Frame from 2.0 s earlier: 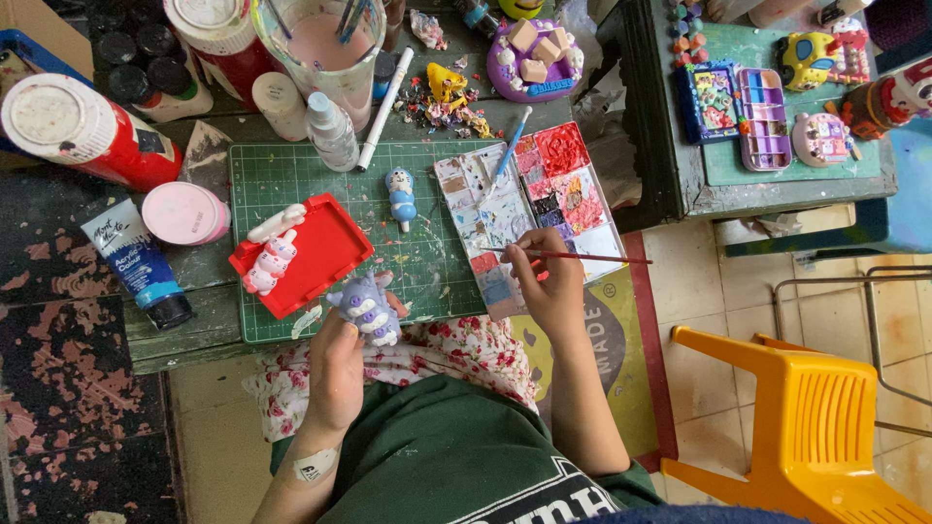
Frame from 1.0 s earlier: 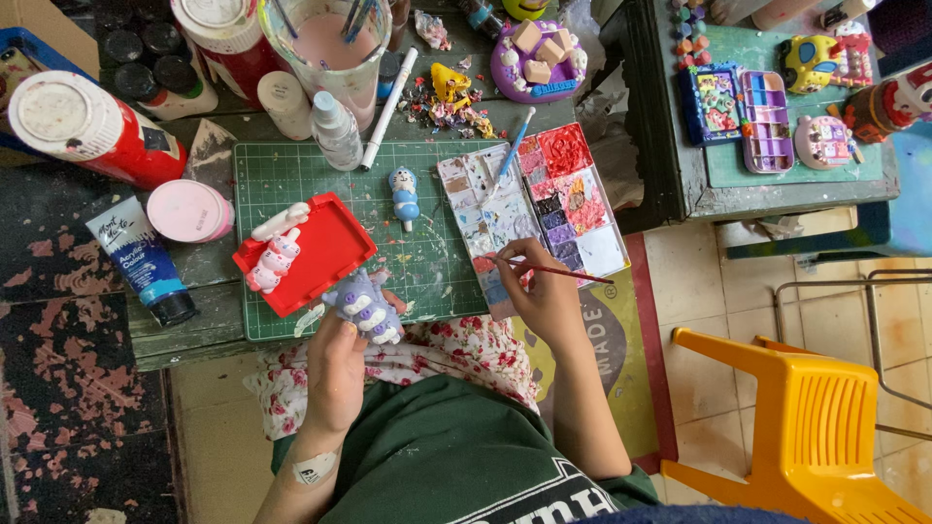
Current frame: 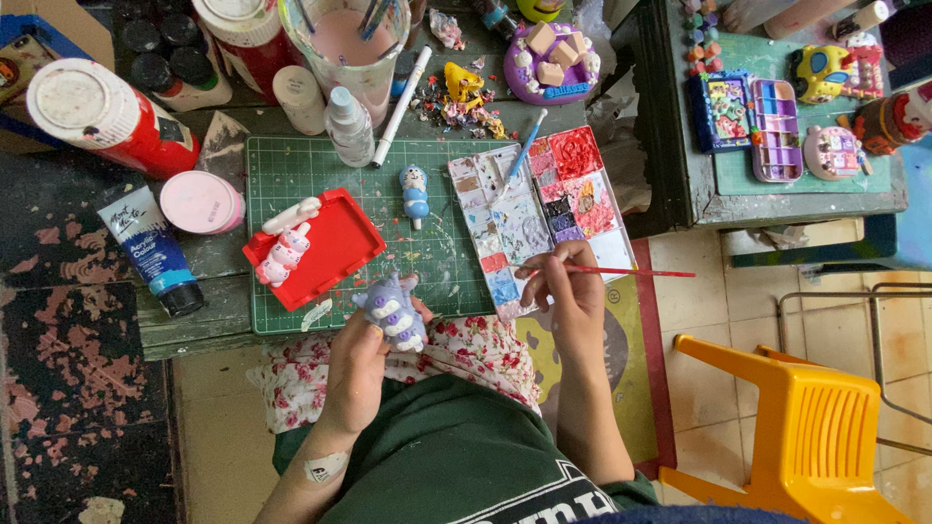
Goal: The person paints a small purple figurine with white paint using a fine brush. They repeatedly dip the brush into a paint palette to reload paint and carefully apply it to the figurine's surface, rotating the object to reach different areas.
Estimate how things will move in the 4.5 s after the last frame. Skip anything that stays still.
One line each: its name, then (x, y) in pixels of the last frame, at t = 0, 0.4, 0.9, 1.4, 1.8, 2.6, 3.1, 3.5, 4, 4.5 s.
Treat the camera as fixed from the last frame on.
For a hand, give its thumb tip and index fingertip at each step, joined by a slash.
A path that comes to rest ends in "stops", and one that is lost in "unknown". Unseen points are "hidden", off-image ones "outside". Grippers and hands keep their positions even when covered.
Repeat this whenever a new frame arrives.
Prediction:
purple and white figurine: (393, 314) (423, 332) (438, 337) (438, 337) (436, 338) (429, 336) (429, 336) (425, 334) (346, 310) (351, 307)
red-handled fine paintbrush: (604, 271) (573, 373) (556, 412) (556, 419) (554, 418) (549, 420) (549, 417) (603, 379) (566, 248) (550, 255)
left hand: (374, 318)/(411, 291) (416, 345)/(424, 300) (442, 360)/(432, 312) (442, 361)/(432, 312) (442, 362)/(431, 312) (426, 356)/(422, 307) (426, 356)/(422, 308) (422, 355)/(417, 307) (326, 326)/(352, 276) (329, 324)/(365, 281)
right hand: (549, 258)/(548, 258) (496, 351)/(514, 343) (485, 361)/(512, 361) (477, 361)/(505, 364) (479, 360)/(506, 363) (464, 367)/(491, 368) (463, 364)/(490, 365) (537, 316)/(552, 319) (510, 247)/(514, 244) (499, 253)/(504, 247)

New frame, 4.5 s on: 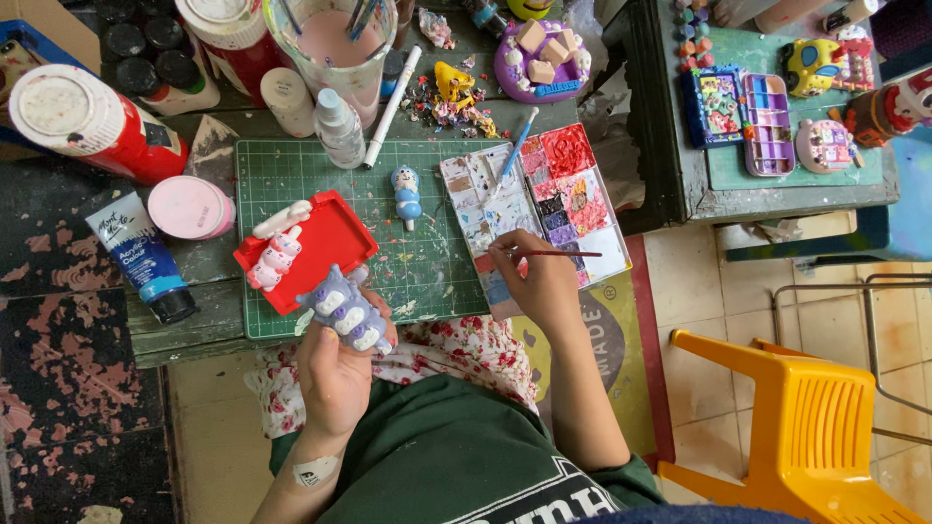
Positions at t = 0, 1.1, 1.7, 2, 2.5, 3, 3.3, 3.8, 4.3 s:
purple and white figurine: (345, 310) (358, 314) (353, 302) (342, 296) (331, 300) (350, 305) (349, 307) (372, 306) (406, 323)
red-handled fine paintbrush: (545, 253) (539, 259) (589, 218) outside (589, 107) (553, 257) (552, 262) (560, 276) (545, 369)
left hand: (323, 328)/(359, 283) (336, 325)/(369, 285) (338, 322)/(351, 273) (331, 316)/(342, 270) (316, 318)/(330, 271) (334, 322)/(347, 275) (330, 325)/(342, 279) (361, 326)/(369, 282) (403, 343)/(401, 295)
right hand: (494, 252)/(499, 246) (492, 255)/(498, 248) (509, 197)/(513, 194) (353, 19)/(374, 7) (503, 94)/(512, 98) (509, 257)/(521, 251) (508, 256)/(520, 250) (518, 261)/(526, 252) (484, 349)/(499, 341)

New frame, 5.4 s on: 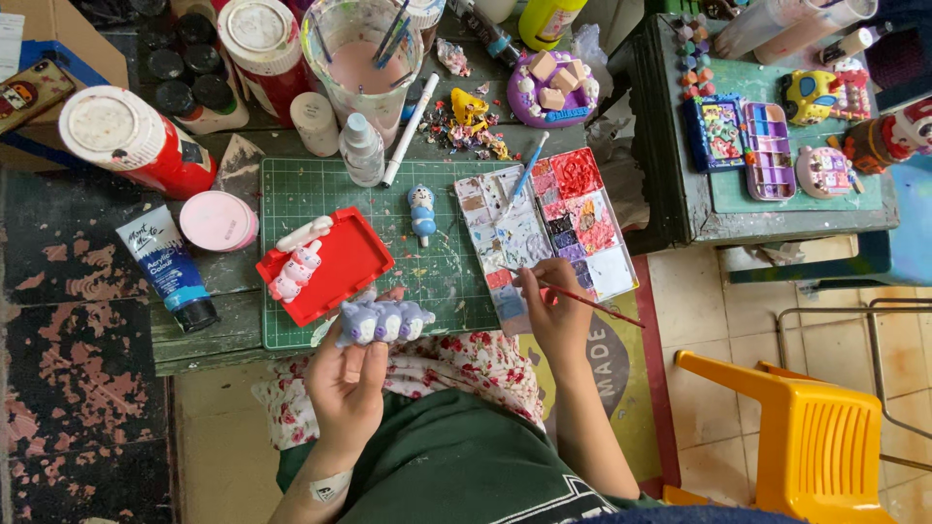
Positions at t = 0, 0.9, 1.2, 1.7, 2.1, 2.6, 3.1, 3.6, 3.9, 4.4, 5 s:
purple and white figurine: (384, 320) (390, 326) (390, 327) (426, 342) (425, 344) (428, 342) (429, 341) (428, 342) (428, 342) (423, 343) (396, 337)
red-handled fine paintbrush: (575, 297) (563, 299) (591, 306) (567, 391) (564, 393) (573, 391) (573, 389) (574, 388) (573, 386) (581, 386) (602, 359)
left hand: (380, 344)/(377, 305) (387, 348)/(376, 300) (385, 348)/(376, 305) (420, 362)/(418, 314) (421, 364)/(418, 315) (422, 363)/(416, 312) (423, 363)/(419, 312) (422, 364)/(418, 313) (421, 364)/(418, 313) (419, 363)/(414, 313) (375, 346)/(404, 309)
right hand: (524, 269)/(534, 272) (513, 276)/(525, 275) (538, 275)/(544, 274) (499, 369)/(510, 360) (493, 369)/(505, 363) (503, 366)/(511, 359) (502, 364)/(510, 356) (500, 365)/(507, 356) (499, 362)/(505, 356) (518, 363)/(526, 357) (561, 339)/(566, 332)

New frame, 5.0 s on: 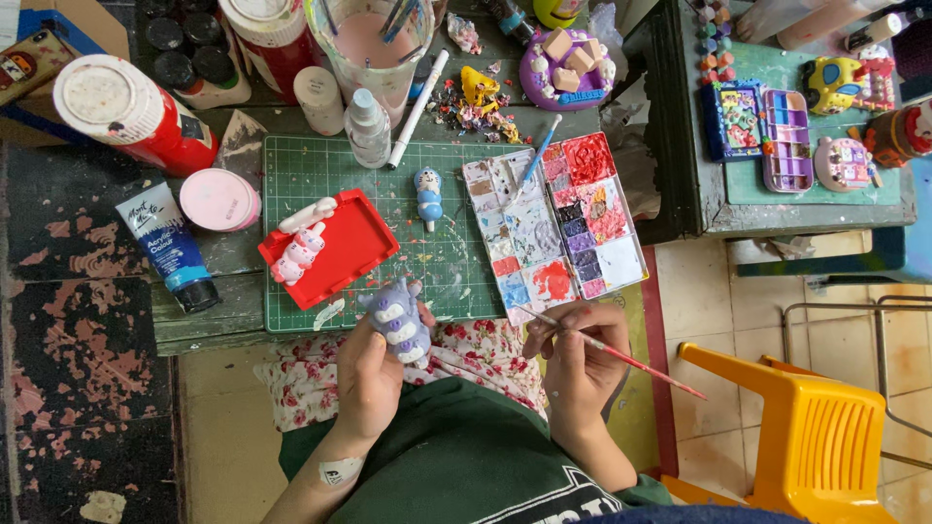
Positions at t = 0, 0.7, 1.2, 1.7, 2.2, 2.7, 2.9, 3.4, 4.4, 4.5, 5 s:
purple and white figurine: (399, 323) (418, 327) (420, 329) (420, 328) (422, 329) (423, 330) (422, 329) (424, 330) (445, 345) (445, 345) (437, 354)
red-handled fine paintbrush: (609, 351) (562, 347) (562, 351) (565, 355) (568, 356) (567, 358) (565, 357) (569, 354) (594, 282) (599, 287) (580, 257)
left hand: (377, 332)/(408, 295) (389, 333)/(433, 312) (391, 334)/(435, 310) (394, 334)/(434, 309) (396, 334)/(435, 309) (400, 336)/(437, 310) (399, 338)/(435, 310) (403, 340)/(437, 310) (426, 339)/(454, 307) (427, 341)/(452, 306) (417, 342)/(450, 319)
right hand: (567, 329)/(572, 323) (485, 346)/(495, 337) (486, 346)/(496, 337) (486, 346)/(499, 340) (488, 345)/(500, 338) (486, 348)/(498, 340) (481, 347)/(494, 339) (486, 344)/(498, 337) (535, 297)/(527, 299) (531, 304)/(526, 303) (498, 311)/(497, 313)

